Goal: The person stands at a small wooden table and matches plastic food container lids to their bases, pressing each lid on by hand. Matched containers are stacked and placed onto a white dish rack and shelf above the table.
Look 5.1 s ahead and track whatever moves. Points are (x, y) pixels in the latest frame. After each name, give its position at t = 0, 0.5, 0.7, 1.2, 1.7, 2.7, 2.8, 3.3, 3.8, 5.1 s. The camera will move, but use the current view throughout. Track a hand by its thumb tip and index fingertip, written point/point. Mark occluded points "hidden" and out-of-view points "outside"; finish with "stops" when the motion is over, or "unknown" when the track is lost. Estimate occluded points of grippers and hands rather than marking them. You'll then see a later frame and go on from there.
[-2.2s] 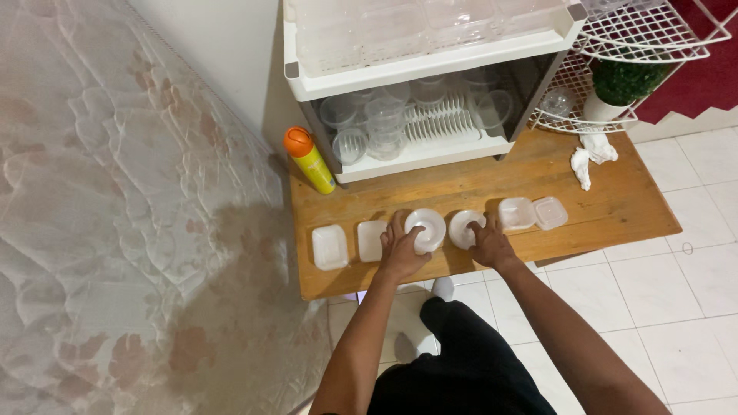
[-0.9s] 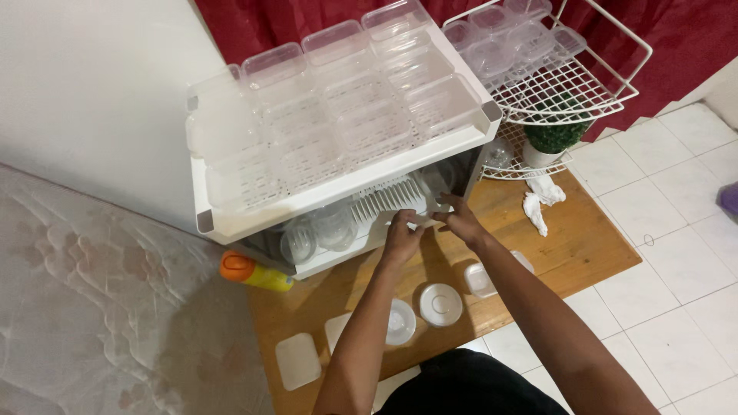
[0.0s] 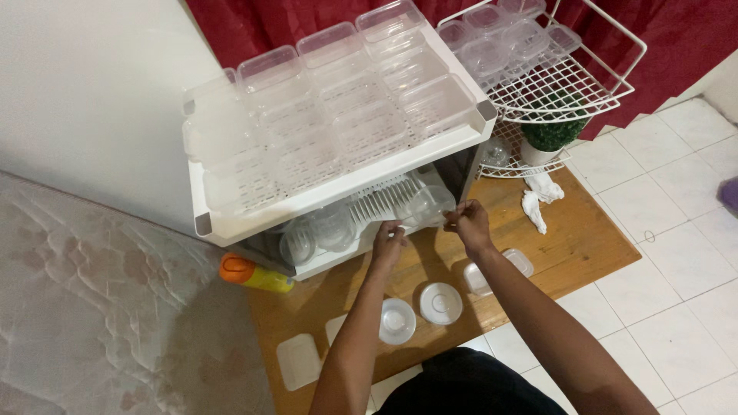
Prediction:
clear round plastic tub: (422, 209) (416, 304) (406, 327) (378, 371) outside outside outside outside stops
clear round plastic lid: (424, 205) (416, 281) (408, 293) (385, 320) (376, 340) (412, 298) (407, 301) (431, 286) (434, 312) outside
left hand: (401, 229)/(399, 223) (396, 249)/(422, 252) (384, 266)/(409, 263) (359, 297)/(378, 281) (351, 319)/(363, 299) (365, 316)/(363, 288) (369, 305)/(369, 285) (363, 318)/(361, 302) (360, 331)/(354, 321) outside
right hand: (447, 212)/(458, 208) (424, 258)/(419, 251) (419, 276)/(420, 263) (398, 316)/(409, 300) (383, 333)/(398, 312) (430, 279)/(429, 276) (425, 280)/(426, 278) (447, 275)/(449, 272) (453, 295)/(453, 291) (520, 398)/(513, 392)

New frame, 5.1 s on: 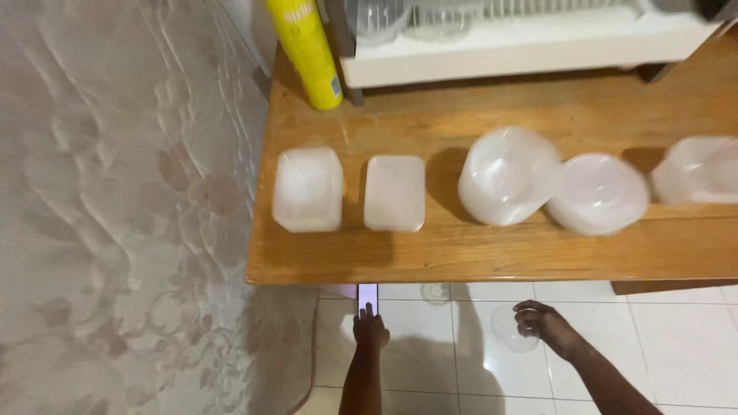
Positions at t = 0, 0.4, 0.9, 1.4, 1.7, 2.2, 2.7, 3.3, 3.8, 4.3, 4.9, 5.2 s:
clear round plastic tub: (436, 290) (436, 290) (437, 315) (437, 272) (445, 200) (436, 186) (424, 184) (423, 191) (422, 191) (423, 196) (425, 201) (423, 205)
clear round plastic lid: (515, 326) (569, 325) (532, 362) (495, 270) (496, 219) (477, 208) (461, 203) (462, 207) (459, 204) (460, 205) (463, 208) (467, 207)
left hand: (384, 331)/(377, 320) (398, 300)/(387, 287) (435, 349)/(424, 340) (419, 309)/(426, 300) (427, 233)/(436, 222) (425, 215)/(430, 207) (419, 224)/(413, 211) (424, 226)/(411, 215) (432, 216)/(418, 174) (436, 218)/(417, 176) (445, 219)/(419, 177) (442, 192)/(406, 165)
right hand: (521, 317)/(515, 312) (579, 311)/(569, 308) (541, 341)/(532, 338) (519, 267)/(510, 261) (520, 228)/(518, 223) (499, 216)/(495, 216) (473, 217)/(482, 218) (466, 220)/(486, 215) (462, 221)/(457, 191) (459, 222)/(463, 195) (461, 224)/(466, 196) (453, 204)/(460, 181)

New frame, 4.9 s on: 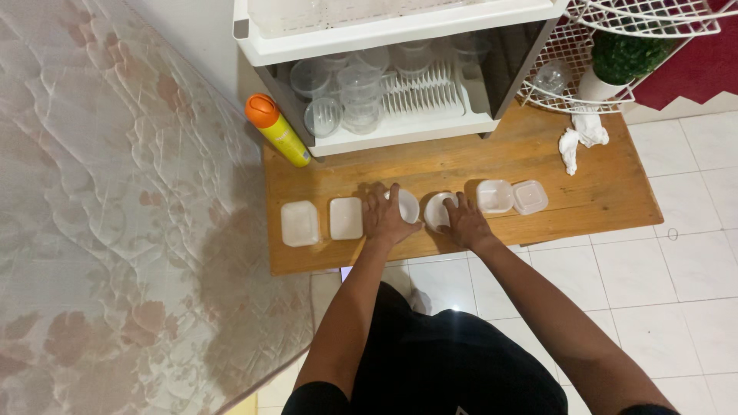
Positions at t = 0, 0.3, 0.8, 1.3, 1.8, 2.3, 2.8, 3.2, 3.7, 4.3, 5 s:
clear round plastic tub: (359, 86) (359, 86) (359, 86) (352, 62) (349, 60) (341, 68) (357, 163) (379, 205) (352, 207) (320, 206) (343, 233)
clear round plastic lid: (359, 80) (359, 80) (359, 80) (350, 56) (347, 53) (341, 62) (357, 160) (374, 206) (344, 209) (333, 208) (423, 236)
left hand: (421, 228)/(395, 183) (417, 201)/(381, 171) (361, 148)/(343, 135) (365, 96)/(342, 72) (362, 95)/(353, 67) (329, 100)/(344, 97) (340, 152)/(367, 140) (366, 178)/(380, 177) (345, 180)/(365, 176) (327, 184)/(345, 174) (386, 229)/(366, 194)
right hand: (441, 229)/(447, 200) (432, 210)/(438, 186) (397, 134)/(400, 119) (387, 78)/(398, 67) (382, 70)/(389, 67) (385, 101)/(377, 95) (388, 158)/(381, 132) (377, 198)/(374, 178) (363, 195)/(368, 181) (388, 185)/(389, 180) (475, 231)/(470, 229)

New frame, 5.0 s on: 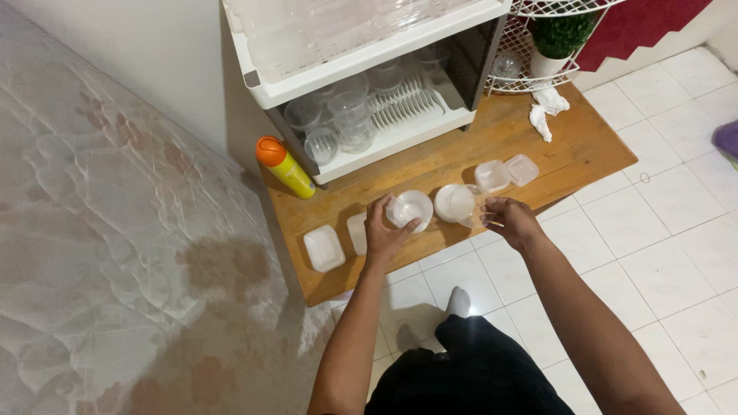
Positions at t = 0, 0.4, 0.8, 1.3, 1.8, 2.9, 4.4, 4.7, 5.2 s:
clear round plastic tub: (348, 111) (348, 111) (348, 111) (348, 111) (348, 111) (348, 111) (348, 111) (348, 111) (361, 119)
clear round plastic lid: (347, 104) (347, 104) (347, 104) (347, 104) (347, 104) (347, 104) (347, 104) (347, 104) (359, 113)
left hand: (419, 220)/(390, 194) (418, 223)/(395, 200) (428, 229)/(414, 208) (426, 228)/(413, 212) (425, 227)/(412, 211) (426, 229)/(412, 212) (362, 175)/(347, 169) (354, 144)/(334, 134) (347, 121)/(340, 115)
right hand: (494, 202)/(489, 203) (485, 194)/(480, 195) (478, 197)/(477, 196) (470, 201)/(476, 201) (467, 197)/(478, 196) (460, 218)/(453, 201) (400, 167)/(395, 152) (380, 119)/(381, 106) (373, 104)/(375, 107)

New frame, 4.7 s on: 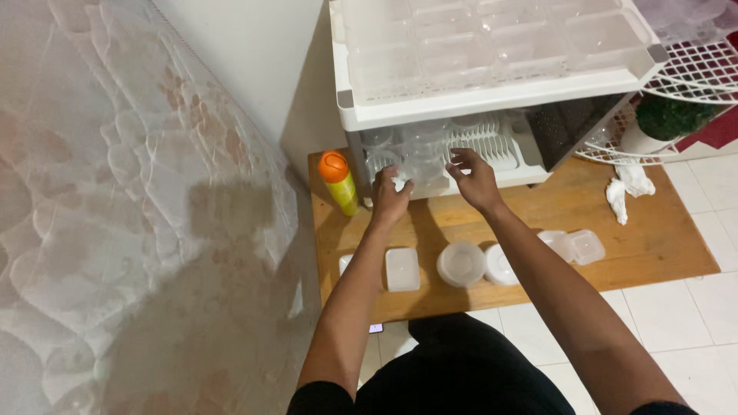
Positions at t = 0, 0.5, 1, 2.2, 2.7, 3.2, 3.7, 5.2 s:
clear round plastic tub: (423, 141) (426, 157) (433, 177) (427, 289) (443, 290) (468, 271) (482, 262) (470, 270)
clear round plastic lid: (423, 134) (426, 151) (434, 173) (430, 291) (446, 290) (474, 271) (489, 260) (505, 266)
left hand: (412, 182)/(395, 166) (412, 157)/(406, 149) (403, 169)/(414, 167) (409, 259)/(432, 261) (424, 261)/(444, 262) (447, 246)/(463, 243) (459, 238)/(473, 235) (474, 286)/(458, 268)
right hand: (448, 167)/(452, 153) (443, 144)/(443, 147) (450, 167)/(445, 156) (436, 291)/(449, 275) (450, 289)/(468, 275) (478, 268)/(496, 254) (491, 256)/(508, 241) (525, 259)/(525, 249)

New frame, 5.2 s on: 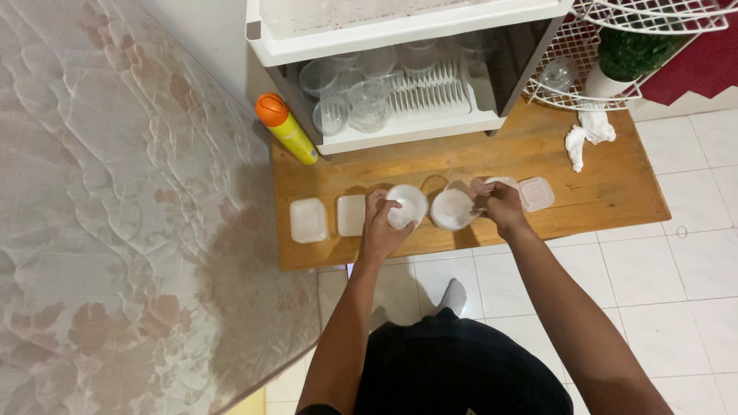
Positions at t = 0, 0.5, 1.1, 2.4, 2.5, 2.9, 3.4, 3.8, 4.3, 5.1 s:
left hand: (415, 223)/(400, 206) (416, 234)/(408, 212) (418, 233)/(410, 212) (419, 228)/(406, 212) (421, 227)/(406, 212) (418, 213)/(400, 207) (401, 195)/(385, 187) (305, 71)/(283, 50) outside outside
right hand: (477, 201)/(478, 191) (469, 208)/(475, 200) (469, 210)/(483, 204) (460, 222)/(459, 208) (458, 219)/(458, 207) (452, 218)/(453, 205) (433, 176)/(429, 166) (363, 26)/(353, 1) outside outside

